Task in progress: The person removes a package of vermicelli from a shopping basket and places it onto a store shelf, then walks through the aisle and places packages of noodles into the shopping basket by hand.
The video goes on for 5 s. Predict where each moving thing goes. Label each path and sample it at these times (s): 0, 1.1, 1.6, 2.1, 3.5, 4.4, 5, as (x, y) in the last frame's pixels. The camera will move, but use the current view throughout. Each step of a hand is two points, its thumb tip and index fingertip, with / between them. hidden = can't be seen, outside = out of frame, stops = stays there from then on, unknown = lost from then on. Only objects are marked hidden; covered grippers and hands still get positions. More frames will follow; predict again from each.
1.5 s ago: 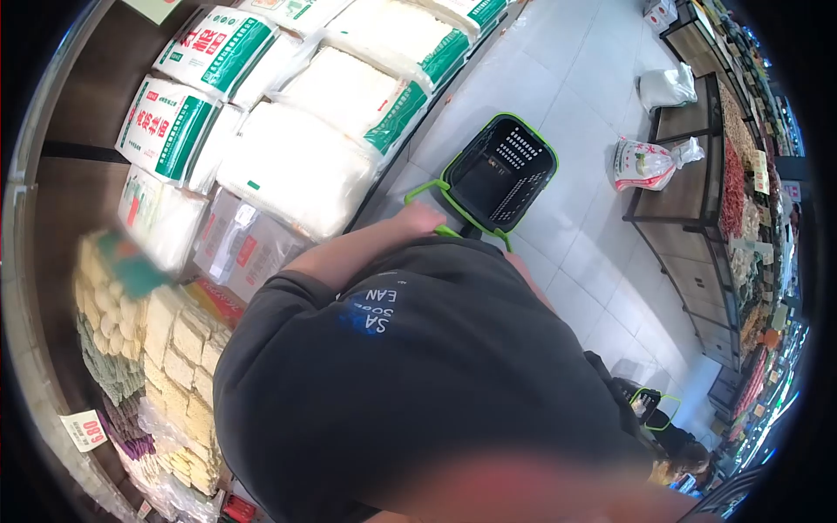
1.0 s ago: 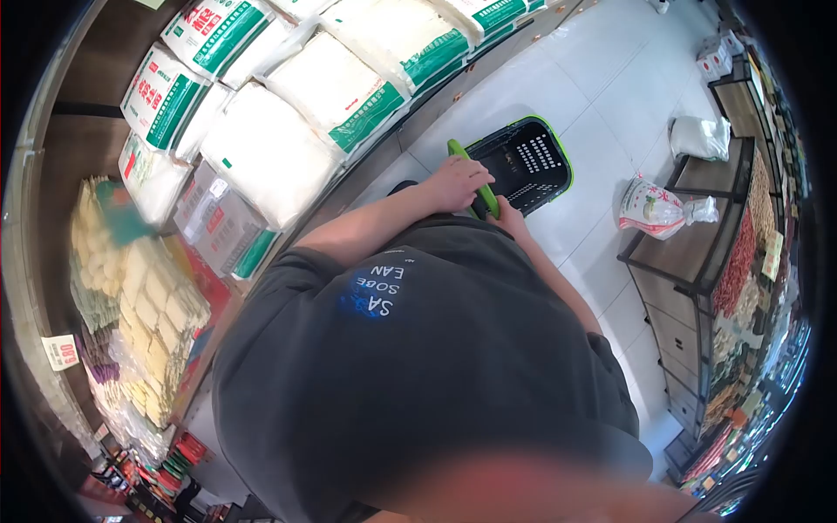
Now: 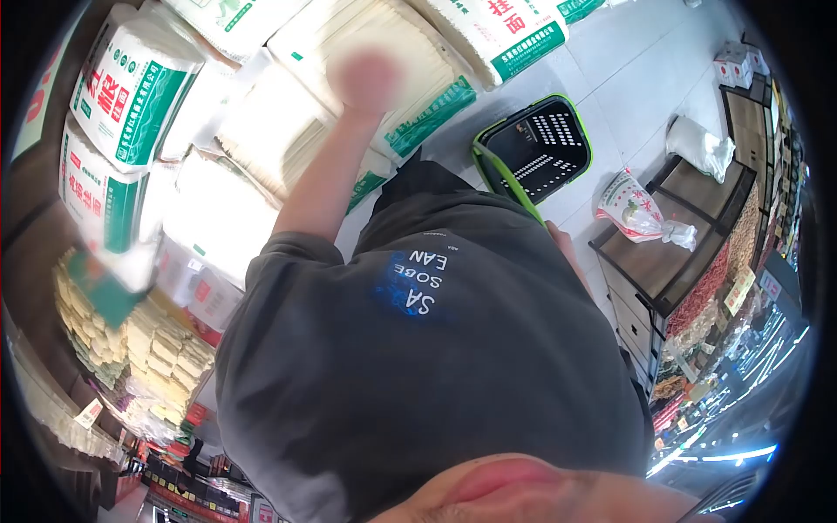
black shopping basket with green handle: (534, 150) (576, 147) (574, 147) (570, 145) (617, 134) (596, 106) (616, 86)
left hand: (398, 67)/(390, 54) (388, 67)/(380, 60) (387, 70)/(386, 66) (373, 45)/(386, 46) (533, 52)/(538, 21) (526, 40)/(519, 11) (547, 25)/outside
right hand: (535, 236)/(540, 233) (529, 202)/(532, 197) (523, 202)/(527, 197) (524, 209)/(528, 204) (626, 150)/(627, 148) (634, 129)/(636, 135) (638, 84)/(640, 94)

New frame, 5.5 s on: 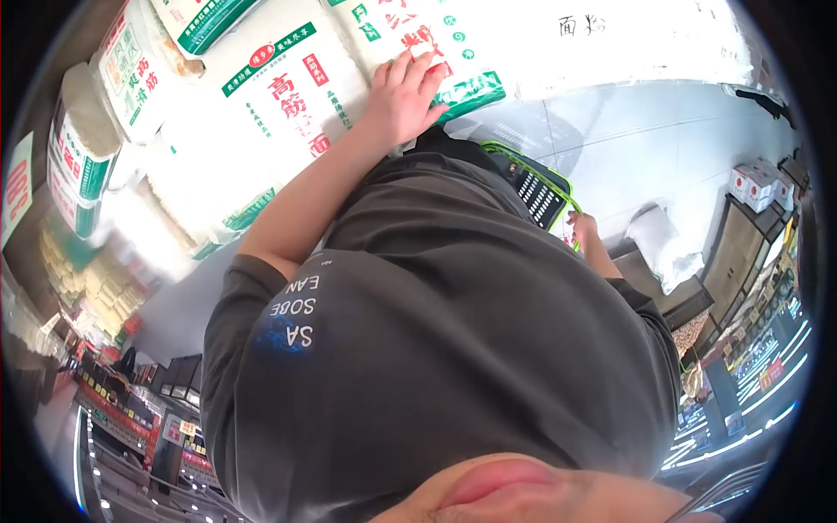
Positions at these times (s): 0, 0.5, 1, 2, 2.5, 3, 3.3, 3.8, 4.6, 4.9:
black shopping basket with green handle: (534, 191) (543, 186) (549, 188) (550, 182) (550, 180) (559, 178) (560, 177) (560, 176) (548, 183) (515, 191)
left hand: (447, 106)/(449, 67) (451, 95)/(449, 53) (420, 42)/(396, 13) (398, 59)/(388, 54) (392, 58)/(384, 49) (391, 58)/(385, 54) (395, 67)/(388, 59) (385, 101)/(369, 70) (350, 124)/(319, 96) (347, 180)/(326, 146)
right hand: (570, 211)/(570, 222) (579, 209)/(578, 220) (583, 208)/(582, 219) (584, 204)/(583, 213) (584, 200)/(583, 209) (586, 194)/(586, 202) (585, 194)/(585, 201) (583, 196)/(583, 204) (570, 201)/(572, 206) (543, 206)/(548, 209)

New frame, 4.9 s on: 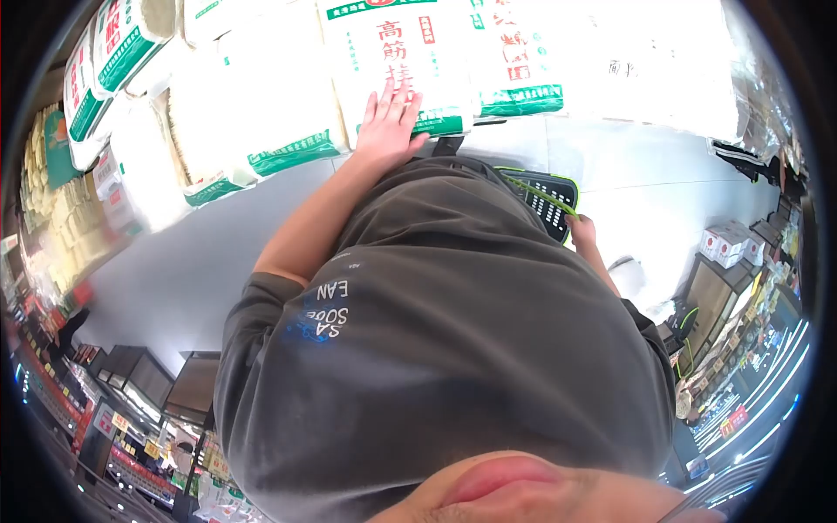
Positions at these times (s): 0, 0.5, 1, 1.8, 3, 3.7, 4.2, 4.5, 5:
black shopping basket with green handle: (541, 201) (532, 198) (525, 229) (513, 226) (498, 200) (509, 236) (474, 226) (407, 234) (362, 238)
left hand: (426, 134)/(420, 93) (384, 193)/(389, 172) (388, 279)/(384, 270) (420, 127)/(415, 87) (382, 218)/(381, 203) (373, 318)/(371, 313) (378, 297)/(377, 279) (345, 276)/(348, 271) (267, 272)/(265, 276)
right hand: (567, 217)/(569, 221) (527, 224)/(533, 227) (509, 289)/(513, 288) (466, 293)/(474, 294) (501, 244)/(504, 248) (472, 286)/(474, 290) (408, 274)/(411, 276) (331, 298)/(345, 286) (331, 298)/(335, 290)

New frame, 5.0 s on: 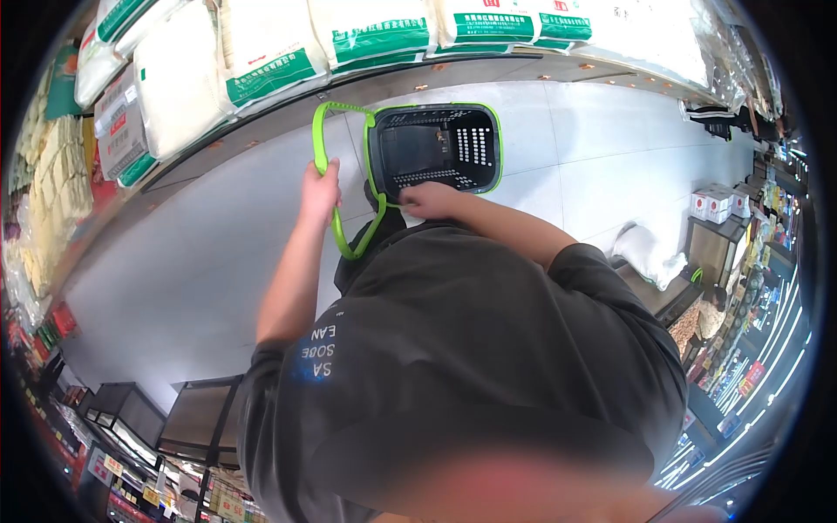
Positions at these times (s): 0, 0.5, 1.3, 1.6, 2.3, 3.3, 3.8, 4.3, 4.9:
black shopping basket with green handle: (433, 150) (401, 153) (434, 141) (435, 143) (413, 130) stops
white and green noodle package with red lettering: (489, 18) (489, 18) (489, 18) (489, 18) (489, 18) (489, 18) outside stops
left hand: (338, 158)/(333, 169) (279, 159)/(275, 168) (270, 234)/(255, 240) (284, 261)/(268, 267) (369, 232)/(368, 232) (401, 200)/(400, 201) (462, 46)/(451, 67) (461, 31)/(456, 39) (465, 30)/(457, 39)
right hand: (409, 210)/(410, 204) (500, 208)/(501, 209) (542, 192)/(542, 192) (546, 185)/(546, 185) (538, 187)/(540, 186) (529, 57)/(525, 54) outside outside outside

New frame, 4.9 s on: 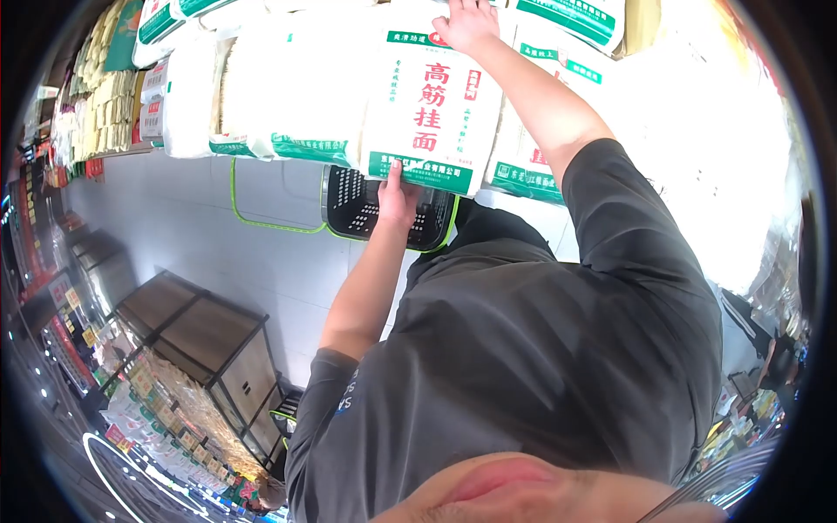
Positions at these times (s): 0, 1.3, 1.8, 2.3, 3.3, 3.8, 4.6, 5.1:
white and green noodle package with red lettering: (432, 105) (424, 108) (419, 123) (423, 132) (411, 158) (432, 145) (395, 195) (362, 207)
left hand: (396, 161)/(402, 159) (357, 175)/(390, 152) (355, 193)/(385, 166) (353, 194)/(379, 166) (365, 201)/(388, 174) (382, 194)/(404, 170) (384, 239)/(391, 218) (396, 243)/(394, 222)
right hand: (434, 34)/(445, 26) (415, 1)/(432, 1) (415, 20)/(440, 17) (418, 17)/(436, 30) (423, 66)/(435, 51) (447, 33)/(455, 53) (398, 154)/(403, 124) (338, 190)/(334, 168)

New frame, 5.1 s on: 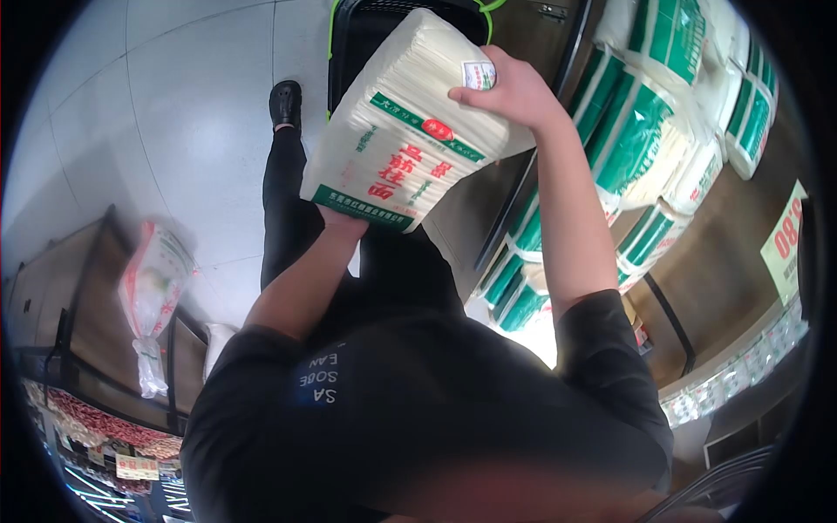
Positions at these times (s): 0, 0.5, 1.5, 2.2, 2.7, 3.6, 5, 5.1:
black shopping basket with green handle: (373, 33) (373, 33) (373, 33) (373, 33) (412, 128) (357, 116) (298, 152) (287, 148)
white and green noodle package with red lettering: (412, 137) (400, 109) (401, 124) (397, 124) (342, 101) stops
left hand: (323, 173)/(352, 151) (364, 152)/(384, 130) (368, 166)/(379, 151) (383, 176)/(390, 181) (383, 246)/(381, 231) (184, 248)/(123, 211) (292, 297)/(275, 273) (282, 308)/(264, 282)
right hand: (457, 97)/(476, 66) (399, 69)/(413, 39) (399, 87)/(407, 64) (402, 94)/(406, 66) outside (624, 13)/(617, 8) (395, 282)/(433, 230) (378, 292)/(421, 235)

